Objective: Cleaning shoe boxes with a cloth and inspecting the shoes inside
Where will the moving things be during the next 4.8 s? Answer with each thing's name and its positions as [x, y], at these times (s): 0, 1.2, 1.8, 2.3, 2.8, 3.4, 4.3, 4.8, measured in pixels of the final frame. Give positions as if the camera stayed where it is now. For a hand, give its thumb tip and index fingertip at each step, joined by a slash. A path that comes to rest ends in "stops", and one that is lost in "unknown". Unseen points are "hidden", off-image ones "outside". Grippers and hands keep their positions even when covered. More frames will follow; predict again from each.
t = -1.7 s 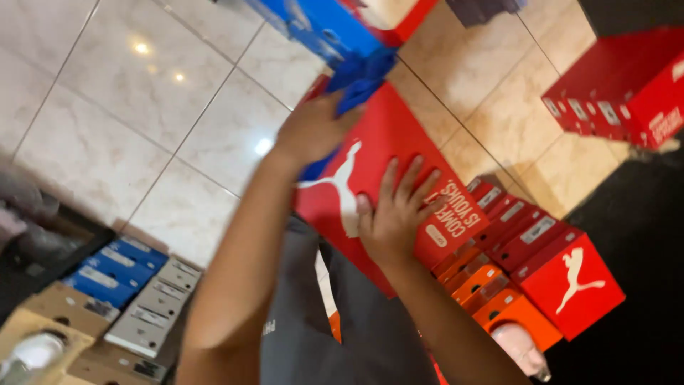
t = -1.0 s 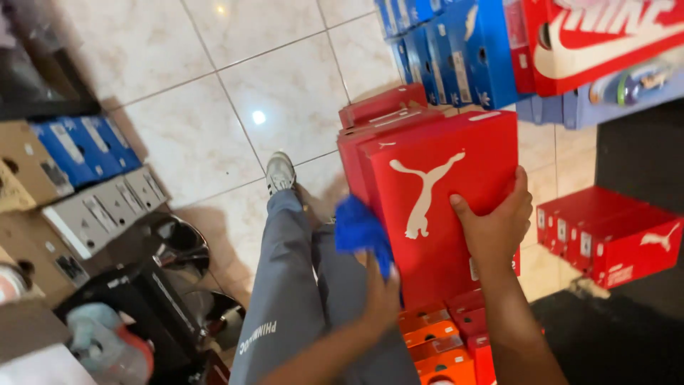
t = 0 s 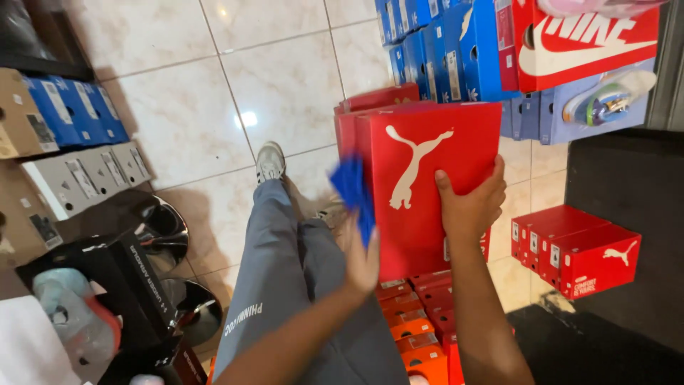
blue cleaning cloth: [354, 192] [504, 181] [357, 286] [365, 191] [329, 173] [365, 120] [342, 193] [356, 182]
red Puma shoe box with white logo: [433, 187] [436, 156] [458, 161] [418, 168] [419, 167] [412, 151] [408, 157] [403, 150]
left hand: [375, 226]/[358, 205] [398, 174]/[374, 128] [292, 191]/[322, 148] [272, 138]/[275, 115] [273, 132]/[270, 110] [272, 133]/[272, 110] [269, 122]/[270, 103] [259, 105]/[262, 91]
right hand: [436, 170]/[497, 157] [529, 190]/[528, 157] [421, 277]/[405, 230] [344, 242]/[331, 192] [304, 218]/[291, 161] [339, 132]/[354, 82] [322, 238]/[313, 187] [336, 229]/[327, 178]

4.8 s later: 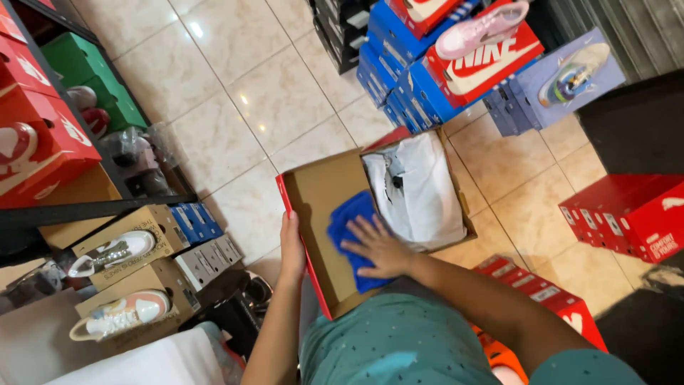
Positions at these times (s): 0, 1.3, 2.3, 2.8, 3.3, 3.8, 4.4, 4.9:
blue cleaning cloth: [359, 235] [416, 286] [434, 369] [523, 335] outside outside outside outside
red Puma shoe box with white logo: [376, 209] [406, 197] [485, 283] [582, 276] [657, 277] [667, 244] [678, 226] outside
left hand: [292, 208]/[292, 200] [397, 166]/[389, 144] [608, 290]/[632, 263] [667, 337]/[678, 316] outside outside outside outside
right hand: [355, 269]/[340, 238] [428, 239]/[426, 246] [480, 374]/[474, 355] [576, 347]/[573, 334] outside outside outside outside

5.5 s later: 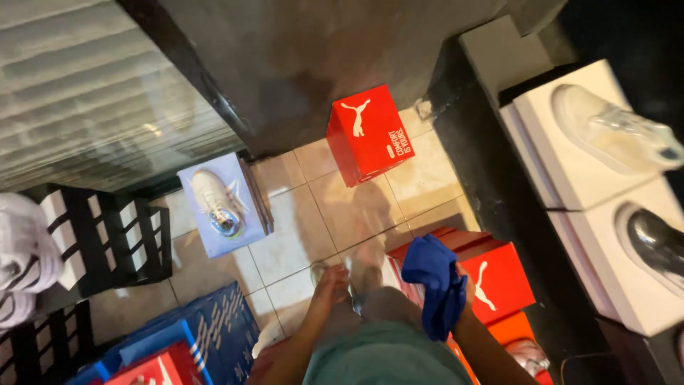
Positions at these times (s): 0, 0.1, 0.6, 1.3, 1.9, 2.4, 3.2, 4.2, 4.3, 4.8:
blue cleaning cloth: [434, 280] [424, 292] [436, 328] [379, 348] outside outside outside outside outside outside
left hand: [332, 273]/[341, 266] [329, 283]/[337, 271] [351, 337]/[348, 316] outside outside outside outside outside outside outside
right hand: [442, 233]/[423, 229] [450, 258]/[429, 252] [498, 319]/[472, 312] [362, 320]/[354, 322] outside outside outside outside outside outside

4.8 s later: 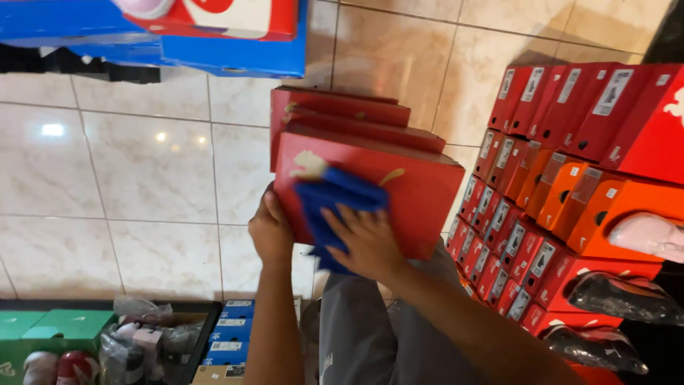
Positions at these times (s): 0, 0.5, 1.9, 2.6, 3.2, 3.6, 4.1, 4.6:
blue cleaning cloth: [337, 212] [388, 227] [321, 177] [256, 150] [344, 254] [282, 241] [269, 231] [377, 232]
dark red Puma shoe box with gold logo: [366, 195] [365, 202] [381, 197] [318, 183] [309, 225] [318, 219] [328, 199] [326, 200]
left hand: [270, 194]/[274, 181] [263, 204]/[274, 204] [277, 214]/[267, 191] [259, 168]/[264, 153] [334, 256]/[326, 245] [291, 248]/[277, 240] [284, 234]/[265, 229] [371, 236]/[368, 225]
right hand: [332, 241]/[329, 206] [369, 257]/[379, 222] [304, 226]/[305, 182] [326, 174]/[337, 113] [314, 198]/[297, 149] [310, 189]/[299, 146] [315, 174]/[304, 140] [312, 175]/[303, 145]

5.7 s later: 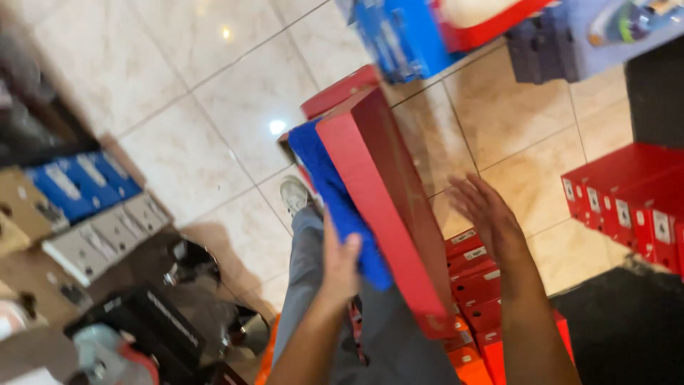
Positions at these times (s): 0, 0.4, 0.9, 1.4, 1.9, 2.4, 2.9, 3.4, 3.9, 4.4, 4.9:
blue cleaning cloth: [338, 203] [501, 158] [541, 104] [566, 108] [537, 105] [524, 107] [531, 104] [568, 119] [544, 95] [284, 229] [379, 166]
dark red Puma shoe box with gold logo: [379, 209] [448, 166] [449, 173] [476, 186] [465, 191] [444, 192] [454, 187] [473, 198] [490, 202] [484, 204] [440, 199]
left hand: [363, 233]/[349, 211] [505, 223]/[519, 184] [543, 160]/[561, 112] [573, 160]/[586, 110] [547, 160]/[563, 119] [527, 163]/[538, 114] [528, 164]/[534, 112] [557, 177]/[578, 144] [531, 162]/[529, 150] [292, 203]/[305, 187] [434, 156]/[417, 99]
right hand: [499, 212]/[472, 172] [533, 269]/[521, 231] [495, 274]/[504, 252] [528, 268]/[526, 248] [544, 285]/[542, 250] [528, 288]/[528, 256] [528, 287]/[531, 256] [547, 293]/[547, 258] [553, 297]/[552, 256] [572, 316]/[551, 281] [452, 249]/[454, 243]

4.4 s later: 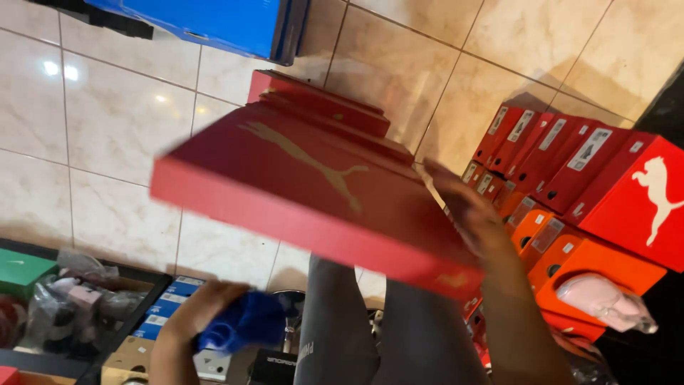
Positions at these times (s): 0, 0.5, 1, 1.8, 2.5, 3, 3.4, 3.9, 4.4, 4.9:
blue cleaning cloth: [246, 323] [243, 236] [338, 237] [515, 137] [513, 132] [518, 151] [484, 179] [369, 139] [384, 137] [355, 109]
dark red Puma shoe box with gold logo: [321, 192] [327, 194] [418, 165] [573, 123] [572, 122] [596, 104] stops
left hand: [236, 301]/[236, 282] [264, 192]/[225, 163] [313, 199]/[310, 176] [527, 110]/[520, 106] [525, 107]/[522, 98] [516, 131]/[512, 128] [469, 188]/[461, 168] [314, 130]/[295, 115] [297, 111]/[290, 108] [282, 109]/[272, 91]
right hand: [474, 208]/[442, 188] [387, 211]/[402, 192] [537, 171]/[524, 151] [619, 137]/[620, 132] [593, 147]/[599, 135] [599, 128]/[607, 100] [500, 206]/[504, 168] [368, 173]/[387, 126] [357, 161]/[352, 127] [344, 139]/[323, 105]

